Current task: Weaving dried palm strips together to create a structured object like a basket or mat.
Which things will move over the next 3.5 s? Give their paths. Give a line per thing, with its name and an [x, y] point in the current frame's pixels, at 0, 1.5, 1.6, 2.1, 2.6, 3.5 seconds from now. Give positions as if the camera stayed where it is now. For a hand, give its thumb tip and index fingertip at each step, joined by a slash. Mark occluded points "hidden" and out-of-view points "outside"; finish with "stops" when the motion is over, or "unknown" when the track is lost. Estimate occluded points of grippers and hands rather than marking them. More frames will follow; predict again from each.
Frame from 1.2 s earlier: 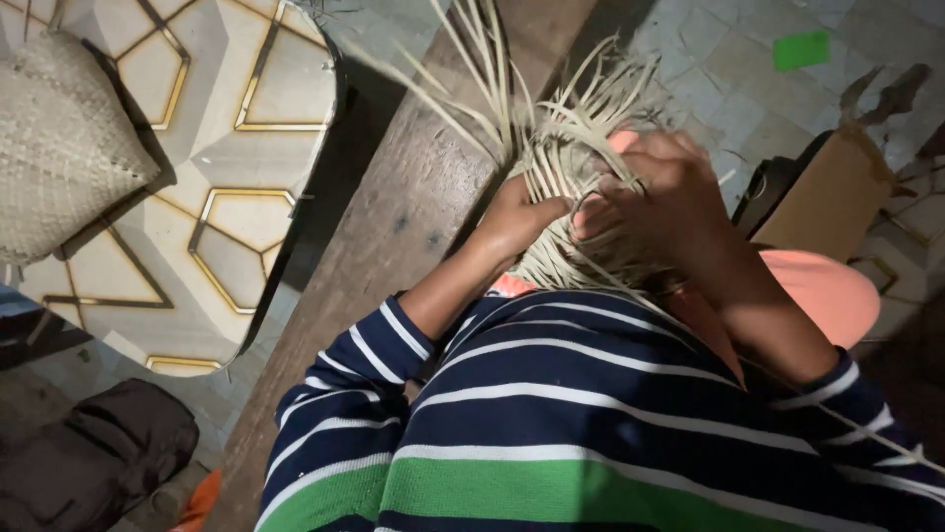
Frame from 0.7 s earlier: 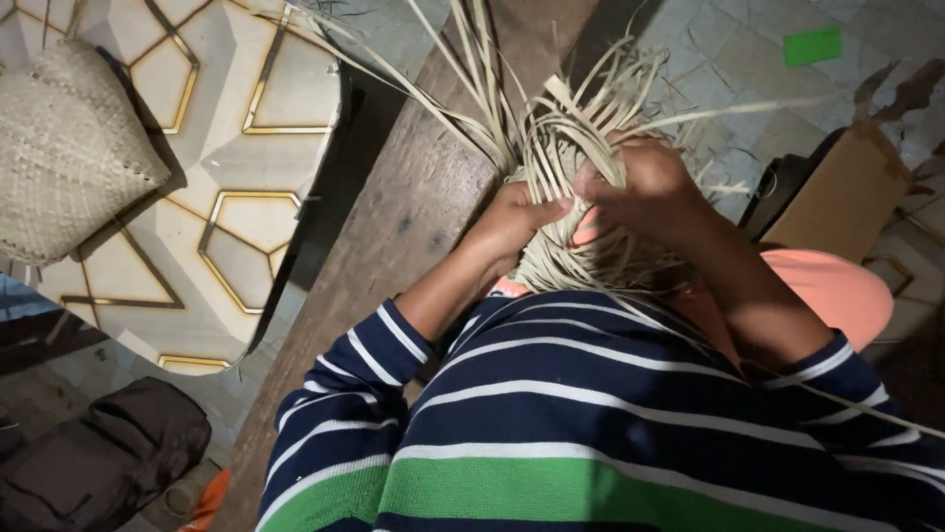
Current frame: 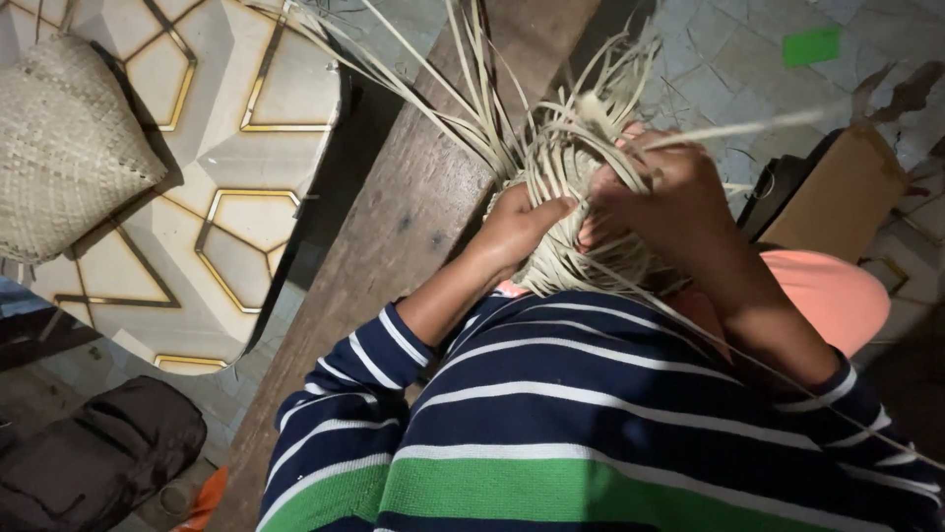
left hand: [556, 207]/[561, 208] [565, 208]/[575, 204] [563, 210]/[572, 205] [575, 201]/[584, 203] [578, 197]/[581, 194] [587, 241]/[587, 205]
right hand: [595, 191]/[604, 176] [599, 237]/[596, 228] [606, 229]/[598, 227] [761, 257]/[710, 250] [839, 215]/[723, 217] [582, 228]/[582, 220]

